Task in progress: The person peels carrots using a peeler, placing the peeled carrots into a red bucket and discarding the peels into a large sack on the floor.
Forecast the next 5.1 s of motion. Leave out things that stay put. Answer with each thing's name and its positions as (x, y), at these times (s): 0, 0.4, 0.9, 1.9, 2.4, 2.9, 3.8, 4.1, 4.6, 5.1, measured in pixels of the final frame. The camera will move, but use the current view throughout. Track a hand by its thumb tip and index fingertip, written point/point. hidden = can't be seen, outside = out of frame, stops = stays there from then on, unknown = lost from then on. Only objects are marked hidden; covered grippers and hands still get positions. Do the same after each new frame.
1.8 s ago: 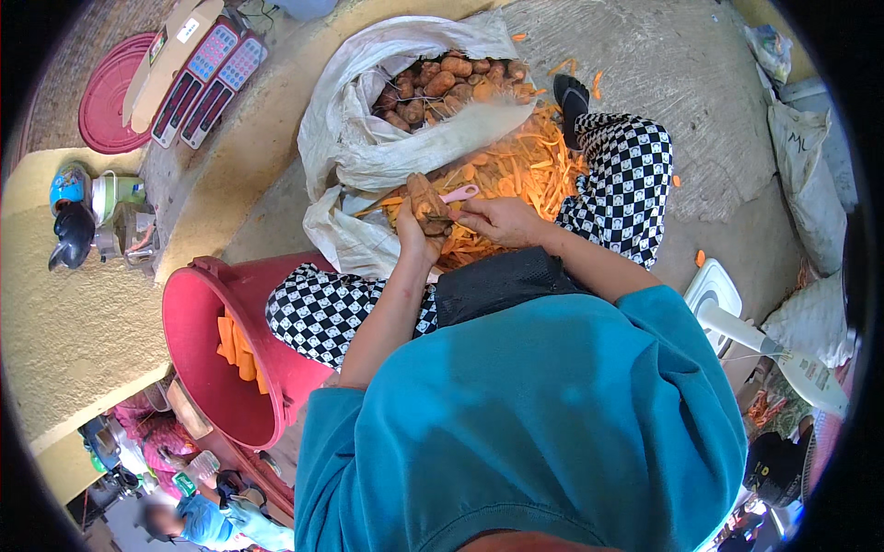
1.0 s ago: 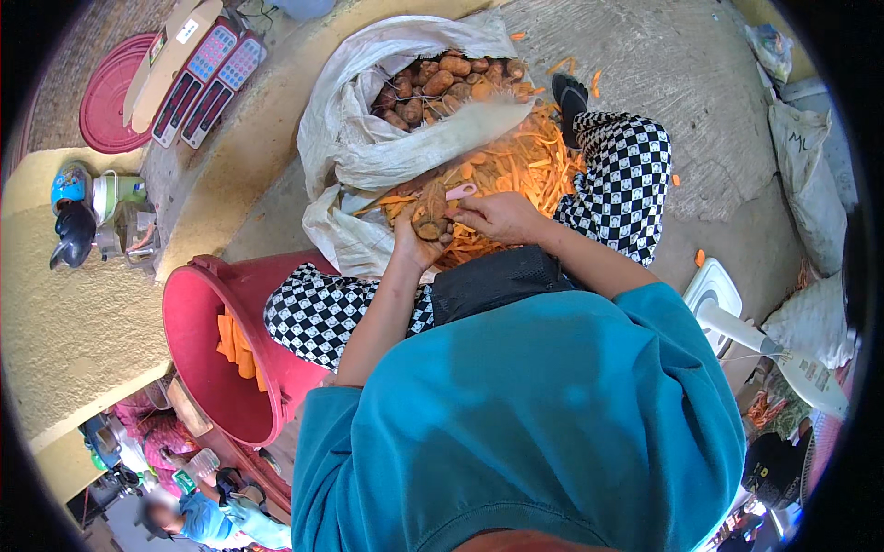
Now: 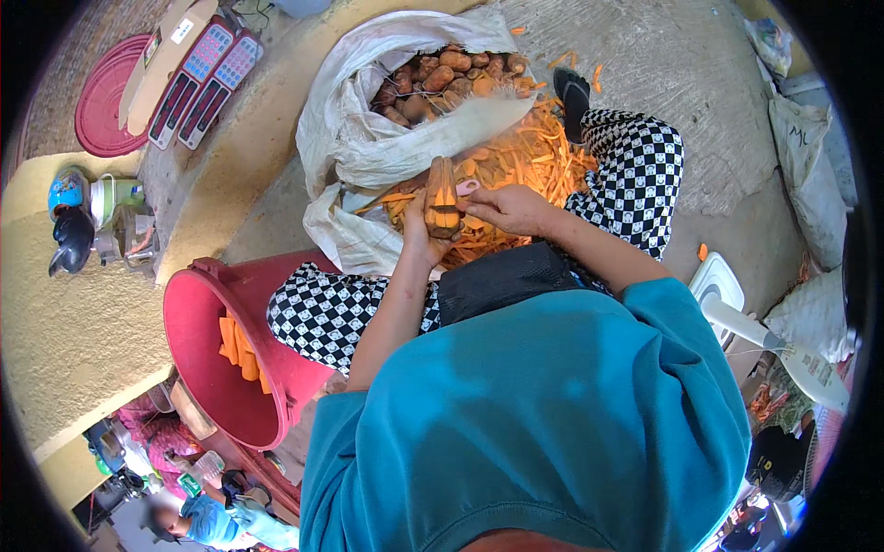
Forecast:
large carrot: (441, 199) (440, 203) (435, 207) (435, 173) (436, 174) (450, 173) (436, 191) (435, 193) (439, 198) (448, 212)
red-handled knife: (457, 207) (455, 206) (451, 193) (459, 172) (461, 170) (470, 181) (465, 152) (452, 182) stops
left hand: (421, 188)/(452, 189) (422, 191)/(452, 194) (422, 198)/(448, 199) (431, 186)/(423, 181) (428, 184)/(420, 176) (447, 188)/(436, 177) (421, 182)/(449, 186) (420, 183)/(448, 185) (423, 186)/(452, 191) (432, 201)/(458, 208)
right hand: (470, 213)/(464, 204) (467, 209)/(464, 202) (465, 198)/(471, 195) (439, 177)/(450, 193) (439, 187)/(455, 198) (443, 182)/(460, 194) (474, 160)/(486, 153) (464, 186)/(468, 184) (462, 190)/(474, 191) (486, 160)/(484, 154)

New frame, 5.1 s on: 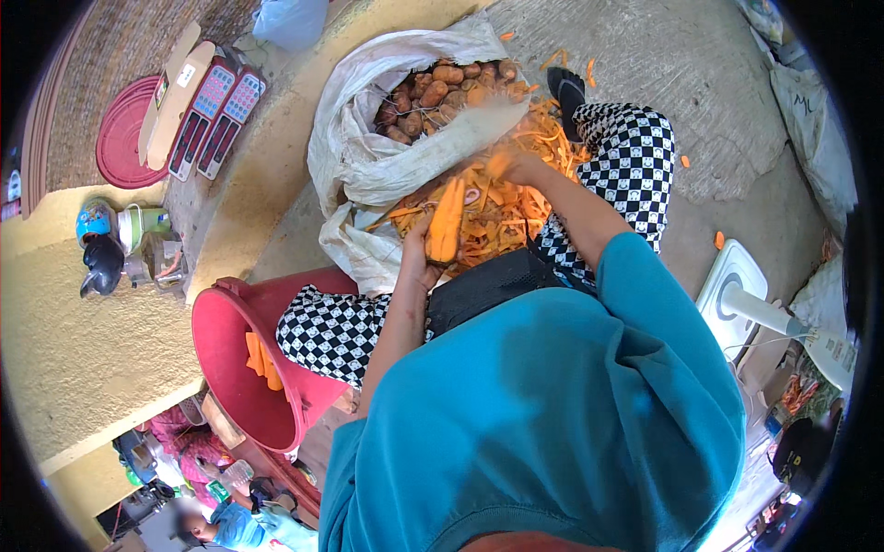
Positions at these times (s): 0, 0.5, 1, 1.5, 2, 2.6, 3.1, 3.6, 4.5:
large carrot: (446, 222) (434, 211) (432, 213) (437, 215) (426, 196) (430, 199) (405, 201) (396, 199) (407, 195)
pink peeler: (470, 197) (470, 197) (470, 197) (470, 197) (470, 197) (470, 197) (470, 197) (470, 197) (441, 205)
red-handled knife: (451, 194) (452, 189) (450, 193) (456, 182) (463, 170) (486, 174) (482, 174) (471, 177) (504, 191)
left hand: (430, 213)/(455, 217) (416, 201)/(446, 204) (416, 203)/(443, 205) (429, 209)/(435, 205) (435, 220)/(419, 192) (439, 225)/(427, 191) (409, 209)/(415, 190) (375, 195)/(398, 185) (386, 191)/(412, 183)
right hand: (485, 169)/(484, 163) (464, 192)/(464, 189) (458, 193)/(463, 189) (495, 166)/(503, 165) (470, 176)/(460, 173) (486, 181)/(491, 178) (485, 178)/(493, 177) (477, 180)/(484, 177) (463, 215)/(460, 207)

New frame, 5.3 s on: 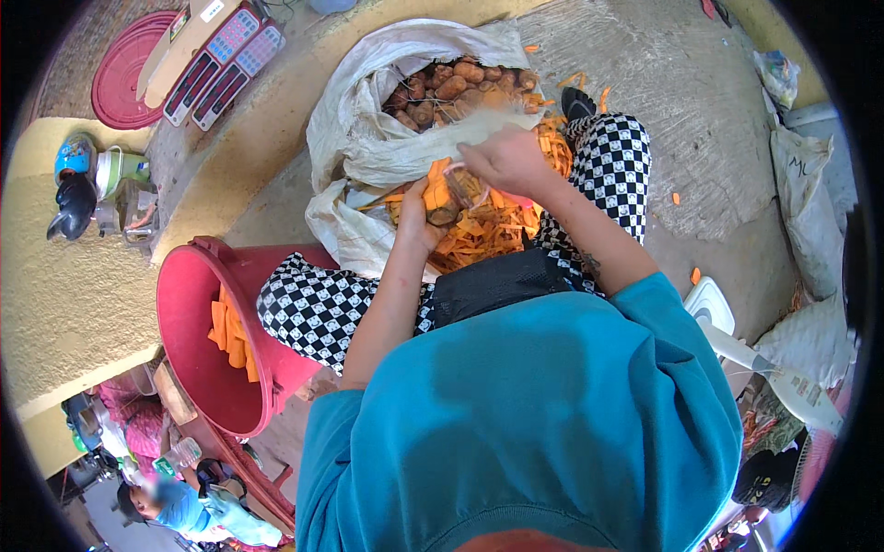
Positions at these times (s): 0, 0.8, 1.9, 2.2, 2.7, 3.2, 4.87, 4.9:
pink peeler: (459, 175) (463, 182) (443, 210) (461, 165) (468, 164) (441, 209) (502, 123) (500, 123)
left hand: (425, 177)/(446, 169) (433, 180)/(457, 182) (433, 185)/(453, 180) (431, 192)/(457, 193) (430, 185)/(456, 182) (424, 186)/(445, 180) (427, 186)/(457, 187) (423, 184)/(453, 184)
right hand: (463, 153)/(484, 164) (456, 159)/(476, 168) (444, 178)/(468, 184) (459, 138)/(479, 149) (472, 131)/(489, 142) (440, 183)/(466, 185) (507, 106)/(522, 118) (507, 104)/(522, 117)

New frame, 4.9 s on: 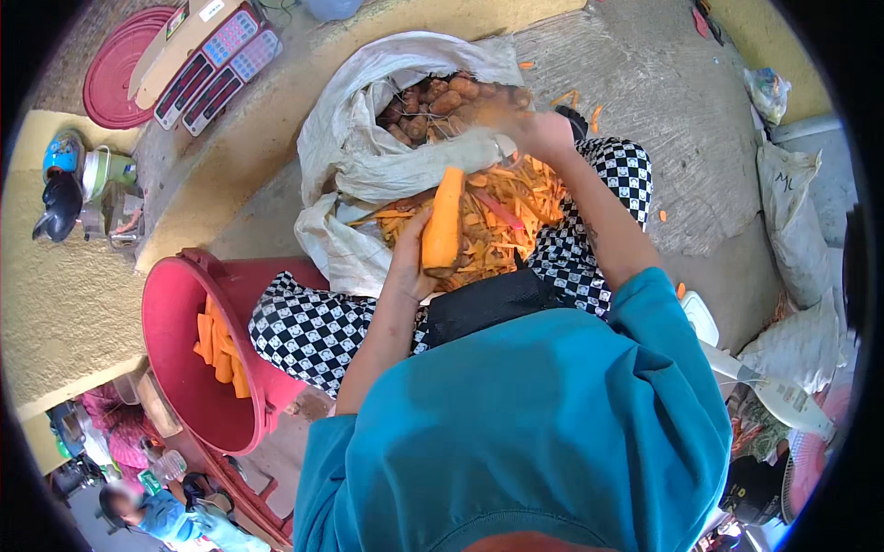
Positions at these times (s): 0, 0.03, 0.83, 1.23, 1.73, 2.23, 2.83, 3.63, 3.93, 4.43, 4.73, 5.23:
pink peeler: (503, 144) (501, 144) (464, 203) (500, 150) (456, 233) (490, 156) (455, 232) (492, 158) (449, 231) (473, 184) (498, 152) (455, 232)
right hand: (506, 126)/(520, 138) (506, 123)/(520, 136) (455, 179)/(475, 190) (503, 130)/(518, 140) (448, 210)/(474, 213) (489, 133)/(507, 140) (449, 207)/(474, 211) (496, 139)/(510, 152) (443, 204)/(465, 210) (470, 155)/(487, 170) (502, 134)/(519, 146) (447, 208)/(472, 212)

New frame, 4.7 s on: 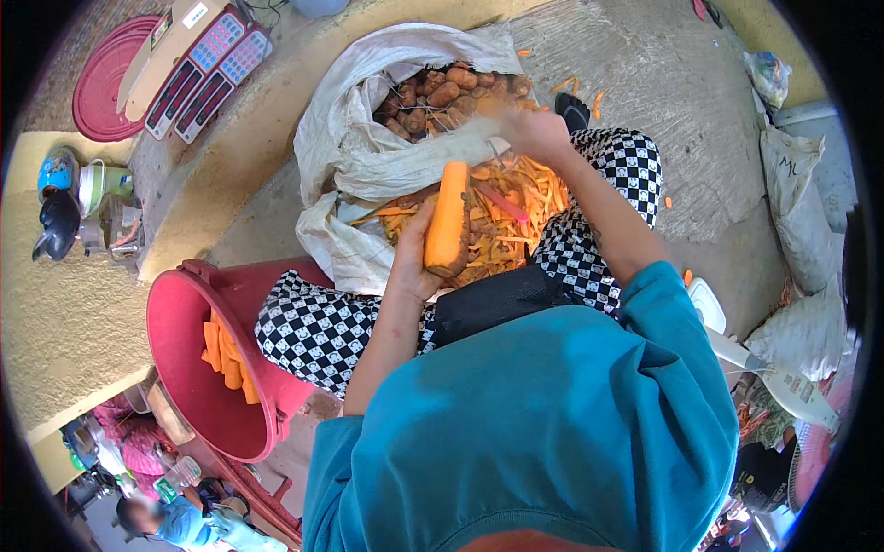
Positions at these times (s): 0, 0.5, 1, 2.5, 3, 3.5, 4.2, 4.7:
pink peeler: (499, 144) (459, 231) (512, 143) (461, 233) (478, 174) (478, 187) (483, 163) (457, 214)
left hand: (429, 200)/(459, 201) (434, 197)/(456, 202) (443, 207)/(467, 211) (436, 203)/(459, 205) (442, 210)/(463, 212) (455, 221)/(463, 207) (431, 205)/(456, 206) (425, 204)/(456, 204)
right hand: (502, 125)/(520, 137) (449, 207)/(475, 209) (503, 118)/(520, 124) (450, 208)/(474, 210) (468, 153)/(486, 158) (471, 159)/(491, 169) (485, 137)/(491, 148) (449, 185)/(470, 191)

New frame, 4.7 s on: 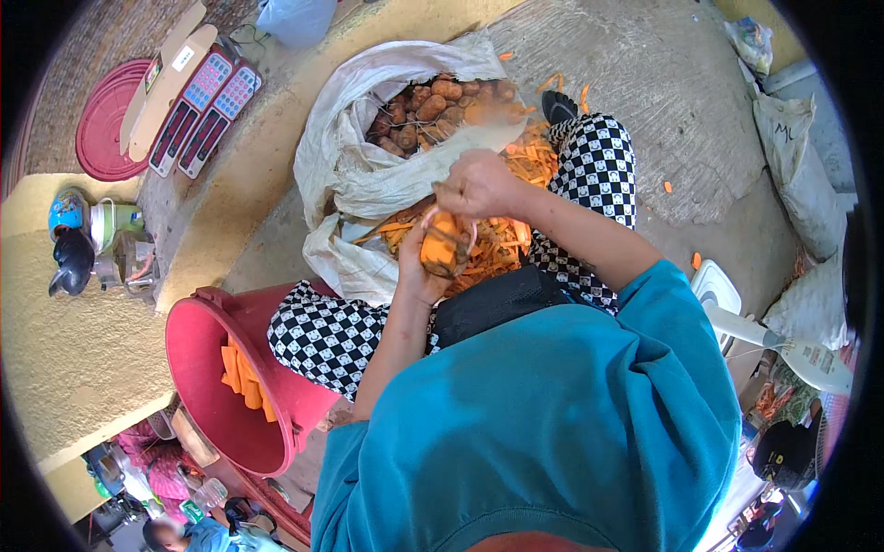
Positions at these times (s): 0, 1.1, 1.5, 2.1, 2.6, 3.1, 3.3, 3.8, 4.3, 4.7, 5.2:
pink peeler: (449, 221) (487, 146) (470, 196) (465, 183) (458, 227) (452, 219) (489, 143) (451, 237) (483, 163) (454, 240) (472, 212)
right hand: (438, 194)/(460, 198) (477, 128)/(496, 131) (459, 171)/(480, 180) (453, 163)/(474, 168) (446, 201)/(470, 207) (441, 197)/(464, 197) (483, 120)/(498, 122) (438, 216)/(463, 218) (471, 138)/(485, 145) (441, 217)/(467, 215) (460, 190)/(481, 199)

